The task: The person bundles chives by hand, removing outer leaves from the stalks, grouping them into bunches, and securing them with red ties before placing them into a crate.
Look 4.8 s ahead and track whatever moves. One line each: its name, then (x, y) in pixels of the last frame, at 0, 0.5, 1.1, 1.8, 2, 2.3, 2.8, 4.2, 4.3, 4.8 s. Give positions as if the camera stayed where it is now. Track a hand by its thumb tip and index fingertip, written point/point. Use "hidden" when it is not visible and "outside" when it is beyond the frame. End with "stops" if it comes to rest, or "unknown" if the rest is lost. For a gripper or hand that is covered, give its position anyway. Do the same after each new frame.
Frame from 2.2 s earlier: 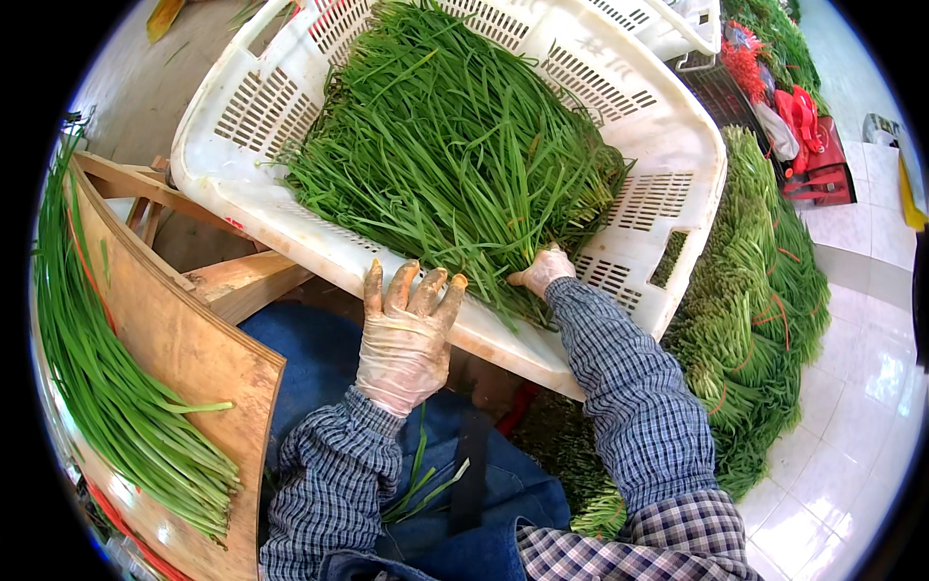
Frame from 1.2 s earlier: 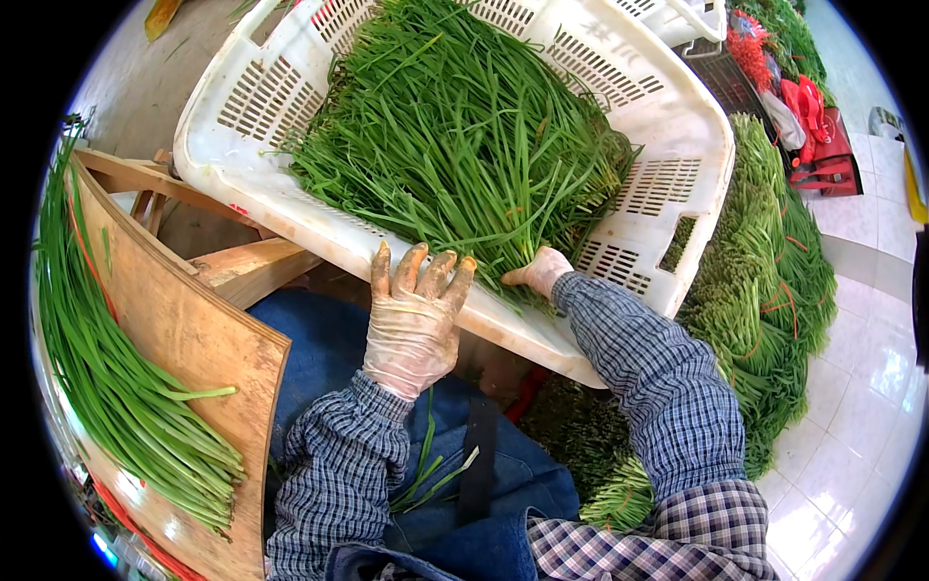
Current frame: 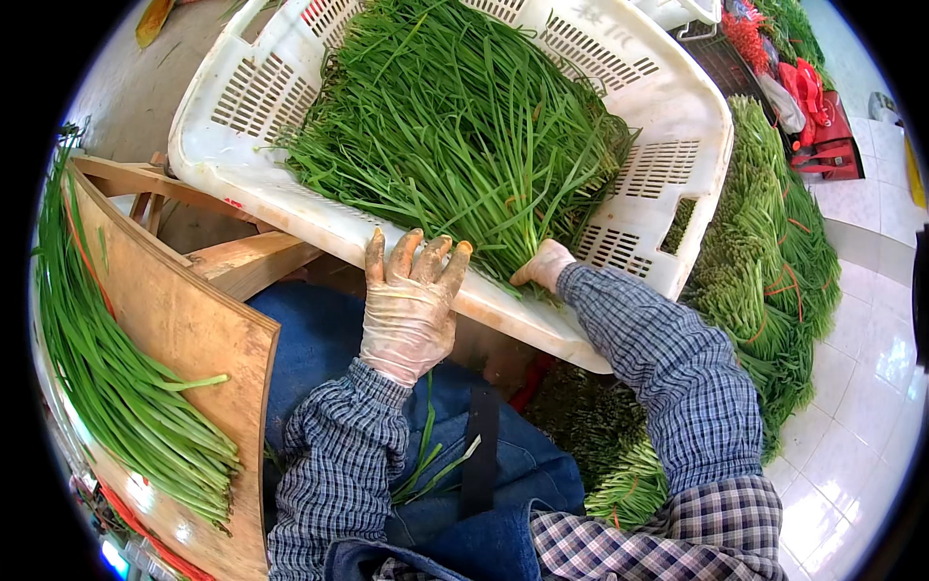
bunch of green chives: (491, 182) (484, 174) (492, 233) outside outside (286, 580) outside hidden hidden hidden
left hand: (438, 309)/(465, 246) (448, 284)/(461, 258) (524, 330)/(545, 263) outside outside outside/(297, 575) outside unknown
right hand: (512, 282)/(537, 266) (543, 231)/(535, 230) (550, 412)/(539, 364) outside outside (296, 562)/(292, 538) unknown

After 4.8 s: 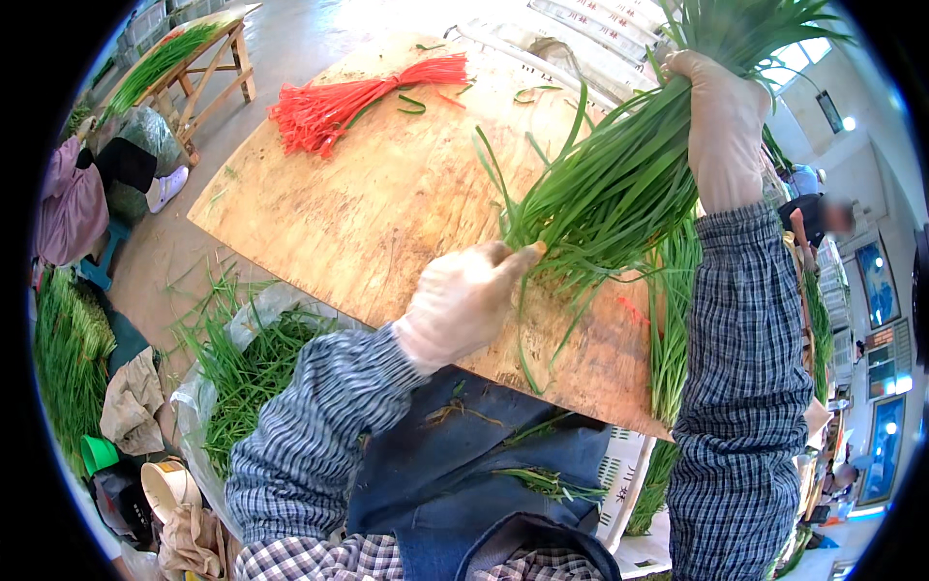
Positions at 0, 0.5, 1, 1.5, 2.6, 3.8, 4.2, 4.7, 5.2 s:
bunch of green chives: (631, 167) (627, 168) (699, 166) (705, 201) (690, 237) (675, 281) (683, 285) (679, 292) (664, 307)
left hand: (500, 285)/(533, 253) (517, 264)/(535, 235) (308, 389)/(312, 380) (489, 360)/(516, 303) (320, 419)/(328, 403) (520, 437)/(533, 413) (328, 417)/(334, 388) (502, 398)/(519, 374) (395, 240)/(442, 208)
right hand: (676, 52)/(678, 71) (673, 58)/(677, 77) (812, 86)/(807, 88) (822, 94)/(808, 86) (840, 156)/(833, 183) (838, 187)/(830, 218) (851, 199)/(840, 231) (841, 199)/(833, 226) (814, 204)/(792, 194)

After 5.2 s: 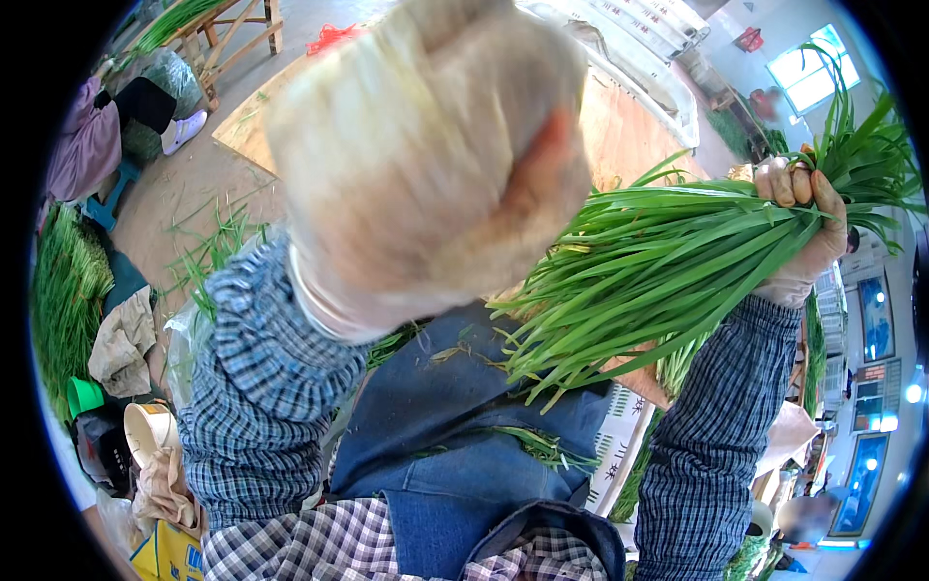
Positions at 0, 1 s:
bunch of green chives: (682, 254) (712, 264)
left hand: (491, 77)/(540, 52) (588, 246)/(584, 243)
right hand: (820, 174)/(801, 162) (868, 226)/(857, 183)

